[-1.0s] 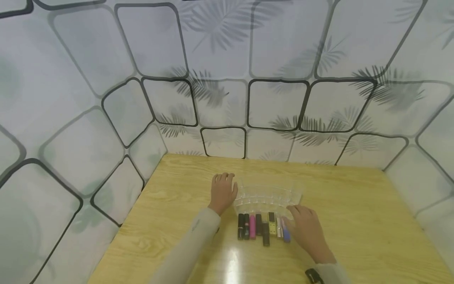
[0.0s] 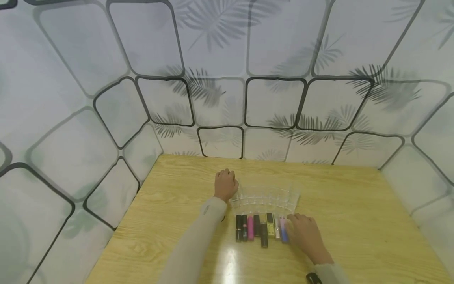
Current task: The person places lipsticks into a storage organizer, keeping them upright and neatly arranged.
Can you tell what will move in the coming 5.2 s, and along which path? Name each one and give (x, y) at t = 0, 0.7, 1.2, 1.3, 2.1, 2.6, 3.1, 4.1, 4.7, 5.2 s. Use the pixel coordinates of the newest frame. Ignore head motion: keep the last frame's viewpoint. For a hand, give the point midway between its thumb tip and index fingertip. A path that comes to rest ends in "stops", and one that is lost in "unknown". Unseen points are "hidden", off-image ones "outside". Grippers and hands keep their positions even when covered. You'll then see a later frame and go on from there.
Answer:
pink and blue lipstick: (284, 230) (283, 228) (284, 227) (285, 227) (286, 228) (287, 226) (288, 226) (286, 201) (287, 190) (289, 187)
right hand: (286, 221) (281, 220) (281, 220) (282, 221) (282, 222) (285, 226) (286, 226) (283, 198) (285, 188) (288, 185)

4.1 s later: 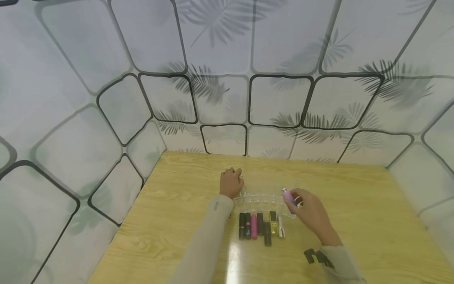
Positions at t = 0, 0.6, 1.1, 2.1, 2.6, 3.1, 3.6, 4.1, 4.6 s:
pink and blue lipstick: (289, 201) (291, 190) (293, 187) (297, 191) (296, 193) (295, 195) (297, 195) stops
right hand: (286, 198) (289, 188) (292, 185) (296, 190) (294, 192) (294, 193) (296, 193) (297, 196) (297, 197)

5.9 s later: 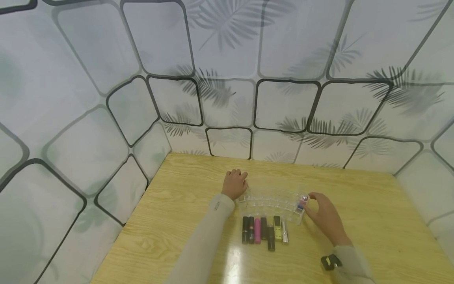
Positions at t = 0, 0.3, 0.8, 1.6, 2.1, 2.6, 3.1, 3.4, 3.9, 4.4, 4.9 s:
slim silver lipstick: (285, 231) (285, 231) (285, 231) (284, 232) (287, 229) (286, 226) (286, 226) (286, 225) (287, 224) (289, 217) (288, 207)
right hand: (305, 200) (308, 204) (294, 218) (285, 231) (287, 228) (289, 229) (288, 229) (288, 229) (289, 227) (289, 218) (286, 206)

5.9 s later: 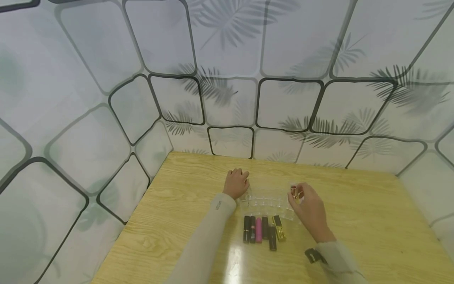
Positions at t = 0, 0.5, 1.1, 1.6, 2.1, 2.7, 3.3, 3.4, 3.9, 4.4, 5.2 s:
right hand: (293, 194) (297, 187) (295, 193) (296, 195) (294, 197) (294, 198) (296, 194) (296, 194) (292, 199) (285, 205) (279, 214)

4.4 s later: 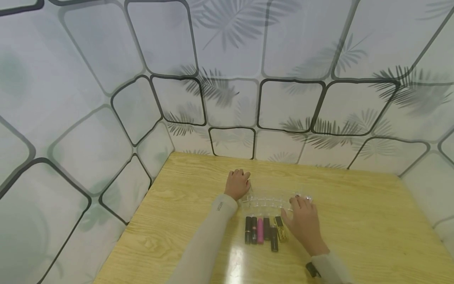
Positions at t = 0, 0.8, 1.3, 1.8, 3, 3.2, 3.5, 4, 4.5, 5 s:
right hand: (286, 206) (281, 215) (279, 221) (278, 222) (276, 223) (277, 224) (279, 225) (280, 229) (282, 232) (282, 233)

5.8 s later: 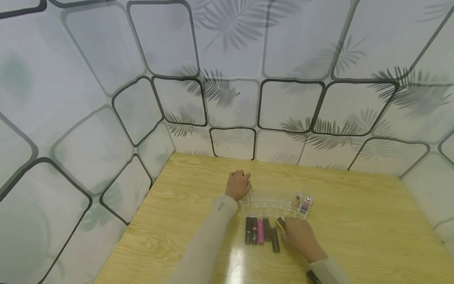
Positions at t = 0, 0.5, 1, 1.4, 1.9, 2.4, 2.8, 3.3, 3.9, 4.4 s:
gold and black square lipstick: (282, 225) (283, 221) (280, 214) (280, 206) (280, 200) (282, 197) (284, 194) (288, 188) (294, 184) (292, 185)
right hand: (285, 230) (285, 224) (281, 219) (280, 210) (279, 202) (279, 200) (281, 196) (286, 191) (292, 187) (291, 188)

